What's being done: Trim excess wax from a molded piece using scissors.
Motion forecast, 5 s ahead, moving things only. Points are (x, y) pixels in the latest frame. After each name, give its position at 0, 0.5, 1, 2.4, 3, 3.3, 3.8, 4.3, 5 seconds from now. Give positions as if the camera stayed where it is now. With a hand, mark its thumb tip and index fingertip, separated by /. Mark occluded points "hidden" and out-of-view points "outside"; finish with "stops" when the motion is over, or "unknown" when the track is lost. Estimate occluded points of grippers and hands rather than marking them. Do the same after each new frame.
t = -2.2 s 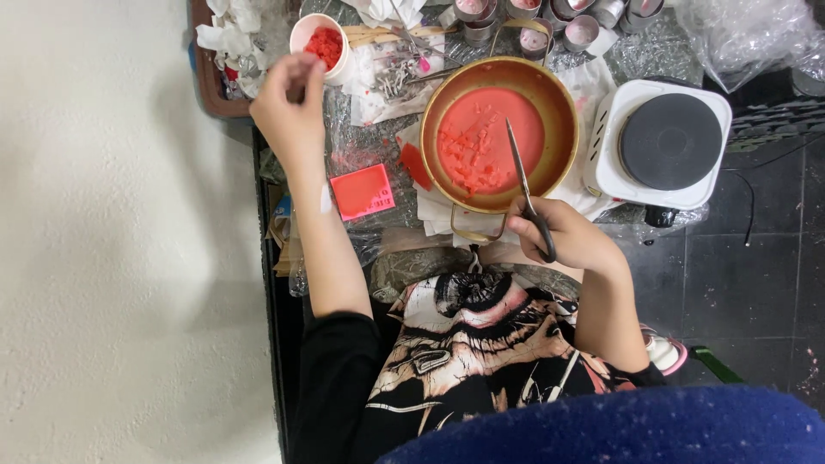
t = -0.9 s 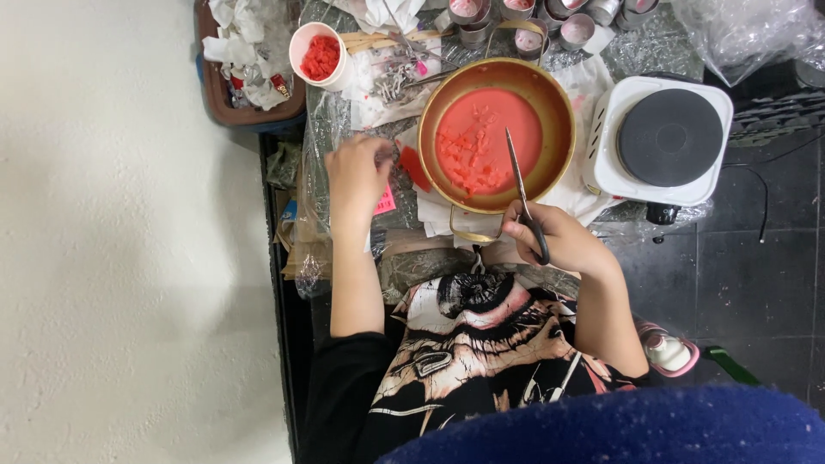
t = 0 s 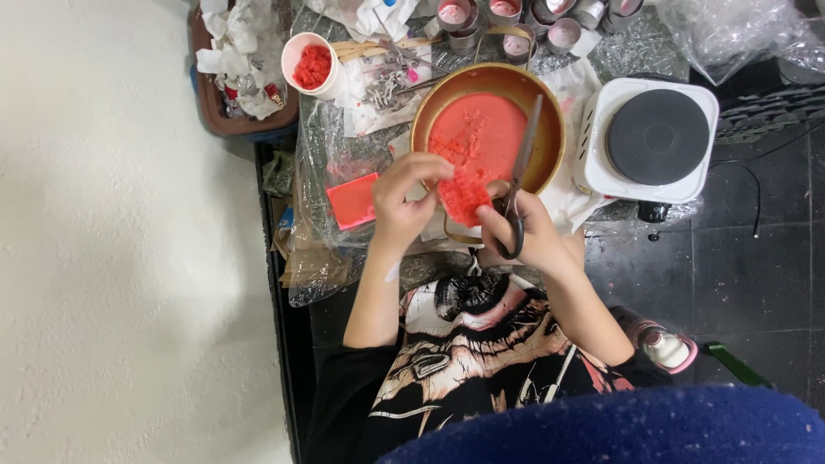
black-handled scissors: (517, 182) (534, 197) (505, 243) (505, 247) (502, 251) stops
red molded wax piece: (463, 195) (467, 184) (459, 184) (450, 174) (455, 165) (453, 165) (449, 169) stops
left hand: (452, 179)/(449, 170) (456, 181)/(458, 160) (463, 179)/(466, 162) (461, 173)/(430, 124) (470, 168)/(454, 131) (470, 168)/(456, 133) (462, 163)/(449, 134) stops
right hand: (483, 211)/(481, 202) (518, 238)/(489, 214) (491, 281)/(500, 270) (490, 285)/(501, 272) (492, 290)/(502, 274) (490, 288)/(502, 275) (499, 295)/(505, 280) (491, 297)/(498, 275) (492, 294)/(507, 272)

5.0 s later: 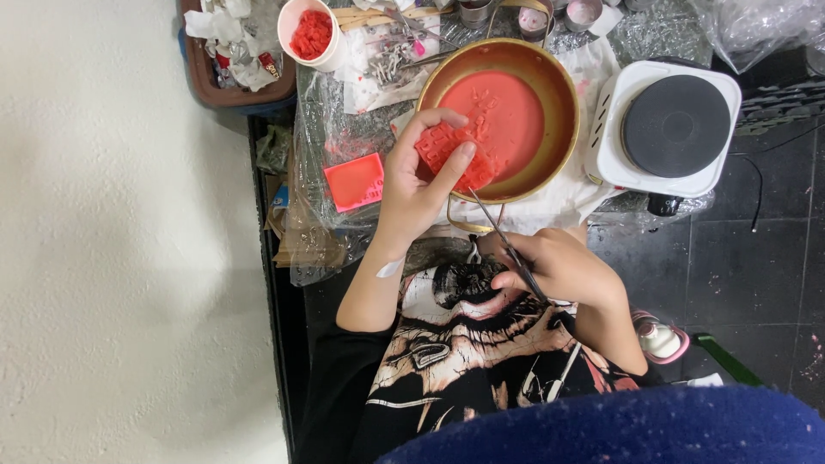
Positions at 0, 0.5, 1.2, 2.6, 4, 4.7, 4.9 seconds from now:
black-handled scissors: (505, 245) (503, 241) (506, 241) (569, 164) (514, 216) (507, 219) (514, 208)
red molded wax piece: (456, 157) (455, 158) (453, 169) (481, 186) (464, 187) (457, 182) (460, 179)
left hand: (469, 149)/(459, 122) (470, 150)/(461, 123) (460, 158)/(438, 140) (485, 185)/(465, 165) (481, 188)/(484, 178) (478, 184)/(478, 175) (477, 180)/(478, 171)
right hand: (494, 285)/(510, 263) (491, 279)/(497, 253) (488, 278)/(497, 254) (513, 188)/(512, 180) (501, 260)/(501, 242) (484, 254)/(498, 240) (493, 247)/(493, 235)

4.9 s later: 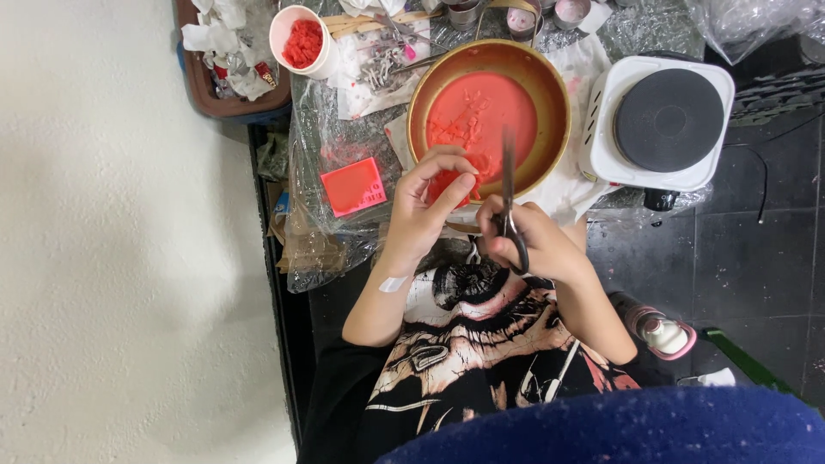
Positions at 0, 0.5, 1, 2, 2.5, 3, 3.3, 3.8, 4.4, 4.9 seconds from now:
black-handled scissors: (508, 209) (523, 158) (548, 157) (557, 166) (495, 219) (483, 221) (483, 220) (485, 230) (486, 238) (493, 242)
red molded wax piece: (454, 182) (468, 179) (485, 180) (465, 173) (455, 166) (451, 169) (453, 167) (445, 168) (439, 170) (444, 175)
left hand: (471, 183)/(471, 173) (470, 171)/(472, 165) (310, 53)/(302, 47) (460, 181)/(452, 157) (456, 184)/(439, 156) (455, 185)/(440, 158) (457, 185)/(441, 155) (443, 182)/(440, 160) (435, 179)/(426, 162) (441, 182)/(433, 164)
right hand: (488, 248)/(489, 237) (479, 179)/(480, 169) (508, 175)/(507, 178) (521, 161)/(529, 165) (487, 254)/(487, 249) (472, 258)/(478, 253) (471, 256)/(479, 254) (475, 271)/(487, 260) (476, 277)/(486, 267) (483, 280)/(499, 268)

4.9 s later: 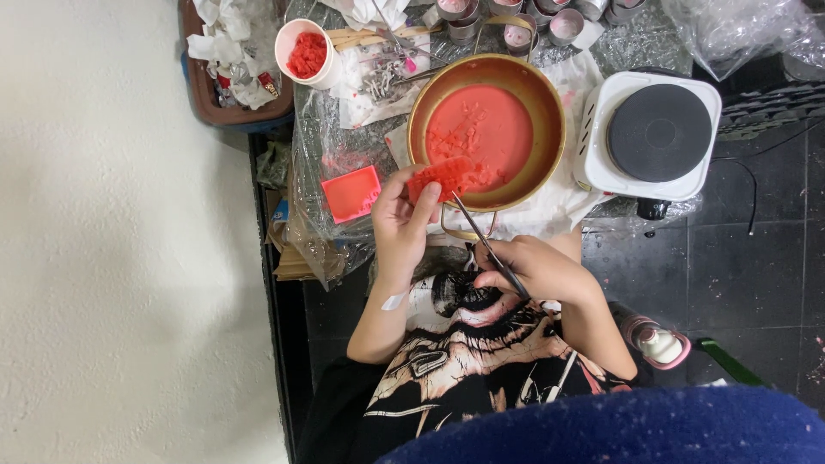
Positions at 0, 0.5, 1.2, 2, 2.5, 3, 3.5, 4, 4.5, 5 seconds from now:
black-handled scissors: (487, 247) (489, 256) (523, 254) (511, 245) (512, 245) (505, 242) (502, 234) (499, 236) (550, 179) (556, 169)
red molded wax piece: (438, 180) (437, 188) (466, 185) (459, 166) (459, 171) (452, 160) (452, 157) (445, 159) (464, 175) (468, 172)
left hand: (435, 188)/(428, 170) (433, 192)/(432, 172) (468, 194)/(470, 162) (458, 166)/(439, 151) (458, 176)/(443, 153) (454, 167)/(435, 153) (458, 174)/(440, 161) (459, 174)/(435, 147) (472, 191)/(452, 156) (468, 190)/(451, 154)
right hand: (478, 285)/(493, 273) (497, 301)/(495, 285) (519, 286)/(534, 280) (503, 282)/(516, 264) (506, 280)/(517, 266) (495, 277)/(506, 260) (487, 267)/(504, 250) (481, 260)/(496, 241) (496, 202)/(495, 183) (507, 189)/(502, 190)

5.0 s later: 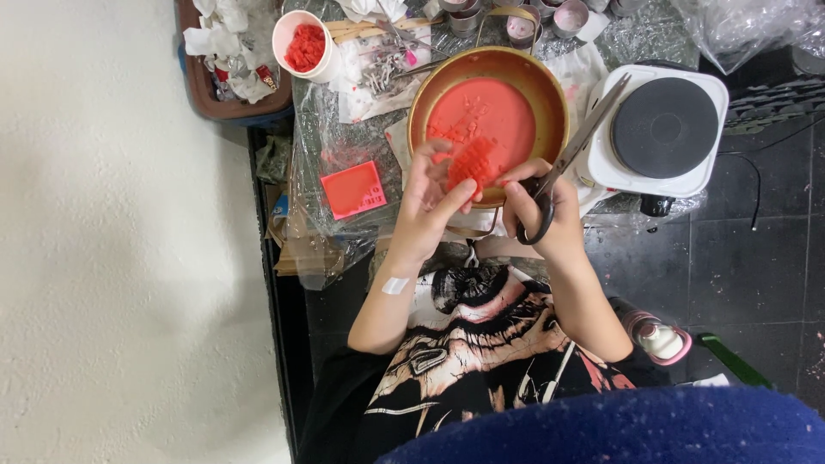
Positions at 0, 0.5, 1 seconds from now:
black-handled scissors: (561, 165) (544, 165) (537, 164)
red molded wax piece: (470, 168) (472, 178) (473, 193)
left hand: (470, 185)/(454, 149) (484, 201)/(486, 182) (461, 209)/(468, 199)

